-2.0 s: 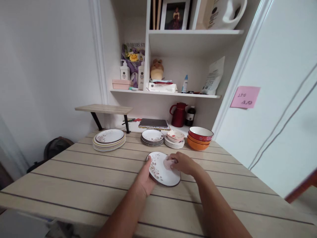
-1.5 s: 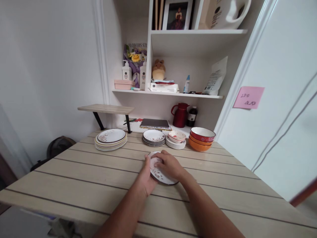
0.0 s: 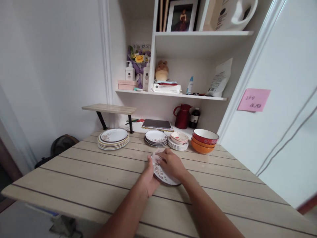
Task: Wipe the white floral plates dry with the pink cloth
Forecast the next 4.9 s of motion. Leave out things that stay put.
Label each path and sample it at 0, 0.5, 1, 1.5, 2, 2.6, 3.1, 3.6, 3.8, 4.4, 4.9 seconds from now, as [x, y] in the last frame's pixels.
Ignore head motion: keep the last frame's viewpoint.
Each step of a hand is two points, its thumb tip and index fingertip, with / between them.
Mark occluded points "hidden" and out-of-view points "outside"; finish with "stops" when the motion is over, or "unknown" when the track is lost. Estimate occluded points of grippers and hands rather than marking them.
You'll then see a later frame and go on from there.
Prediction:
pink cloth: [158, 157] [173, 174] [161, 154] [169, 166] [172, 175] [171, 164] [162, 159] [172, 177] [159, 168] [174, 170] [159, 163]
right hand: [159, 161]/[157, 157] [176, 174]/[171, 172] [163, 159]/[160, 154] [174, 168]/[166, 164] [173, 178]/[168, 172] [176, 167]/[174, 164] [165, 159]/[164, 155] [175, 180]/[171, 177] [160, 170]/[156, 166] [175, 169]/[175, 168] [159, 165]/[157, 164]

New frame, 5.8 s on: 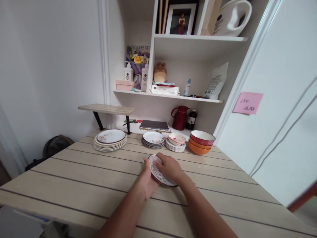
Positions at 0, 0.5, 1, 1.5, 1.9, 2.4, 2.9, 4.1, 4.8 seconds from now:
white floral plate: [163, 170] [164, 171] [163, 170] [160, 166] [159, 166] [157, 163] [154, 160] [162, 169] [159, 156]
pink cloth: [156, 162] [169, 167] [159, 164] [156, 162] [155, 163] [176, 153] [175, 158] [173, 152] [180, 149]
left hand: [149, 158]/[162, 159] [153, 159]/[161, 161] [156, 161]/[162, 161] [155, 161]/[159, 159] [154, 159]/[159, 158] [151, 159]/[154, 156] [149, 159]/[149, 154] [156, 163]/[160, 162] [157, 158]/[157, 155]
right hand: [157, 164]/[157, 162] [171, 169]/[170, 165] [167, 159]/[162, 151] [168, 154]/[167, 149] [158, 170]/[153, 157] [178, 155]/[177, 147] [172, 151]/[169, 152] [170, 160]/[168, 150] [171, 156]/[171, 146]

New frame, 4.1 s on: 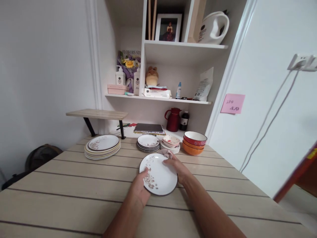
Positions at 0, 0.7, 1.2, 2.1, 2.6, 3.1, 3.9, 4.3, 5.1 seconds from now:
white floral plate: [158, 174] [154, 161] [170, 181] [149, 164] [165, 173] [164, 172] [153, 166] [154, 168] [154, 169]
pink cloth: [167, 155] [175, 152] [181, 154] [167, 156] [179, 155] [177, 153] [184, 151] [168, 161] [156, 174]
left hand: [152, 168]/[156, 166] [152, 163]/[152, 159] [157, 166]/[166, 167] [143, 165]/[146, 162] [155, 165]/[160, 164] [155, 169]/[157, 167] [148, 168]/[148, 165] [150, 171]/[150, 166] [155, 175]/[154, 165]
right hand: [165, 163]/[163, 153] [166, 160]/[166, 149] [178, 167]/[170, 153] [159, 161]/[160, 151] [172, 163]/[170, 152] [169, 161]/[169, 152] [179, 147]/[179, 147] [169, 151]/[165, 156] [160, 179]/[155, 169]

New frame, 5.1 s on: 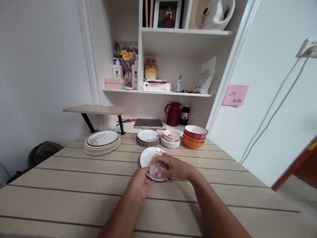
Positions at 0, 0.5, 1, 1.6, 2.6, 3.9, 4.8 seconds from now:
pink cloth: [156, 168] [167, 173] [150, 162] [153, 167] [151, 159] [152, 164] [150, 162]
left hand: [155, 168]/[154, 159] [151, 162]/[155, 160] [142, 159]/[152, 158] stops
right hand: [160, 173]/[154, 163] [171, 168]/[163, 166] [151, 162]/[146, 157] [162, 166]/[150, 163] [155, 165]/[149, 158] [159, 171]/[150, 163] [155, 168]/[147, 158]

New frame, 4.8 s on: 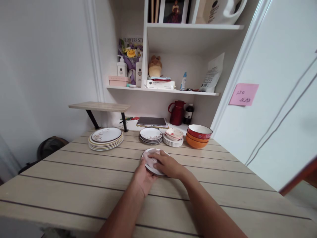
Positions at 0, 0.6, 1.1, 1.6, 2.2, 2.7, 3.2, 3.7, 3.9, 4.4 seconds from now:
pink cloth: [152, 160] [157, 164] [161, 157] [153, 157] [154, 164] [163, 162] [155, 158] [154, 164] [153, 159] [158, 164]
right hand: [157, 166]/[149, 156] [164, 170]/[155, 160] [168, 163]/[160, 155] [161, 162]/[158, 153] [163, 170]/[156, 160] [171, 170]/[165, 161] [164, 164]/[157, 156] [163, 170]/[156, 161] [162, 165]/[154, 156] [168, 171]/[159, 157]

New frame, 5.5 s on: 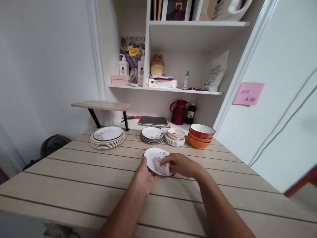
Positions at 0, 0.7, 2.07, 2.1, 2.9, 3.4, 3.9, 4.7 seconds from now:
pink cloth: [162, 167] [158, 157] [158, 155] [160, 155] [160, 160] [156, 164] [163, 166] [162, 166]
right hand: [172, 168]/[159, 166] [165, 161]/[158, 156] [161, 157]/[159, 154] [163, 157]/[161, 155] [161, 159]/[160, 156] [157, 163]/[156, 161] [163, 164]/[164, 162] [162, 164]/[162, 163]

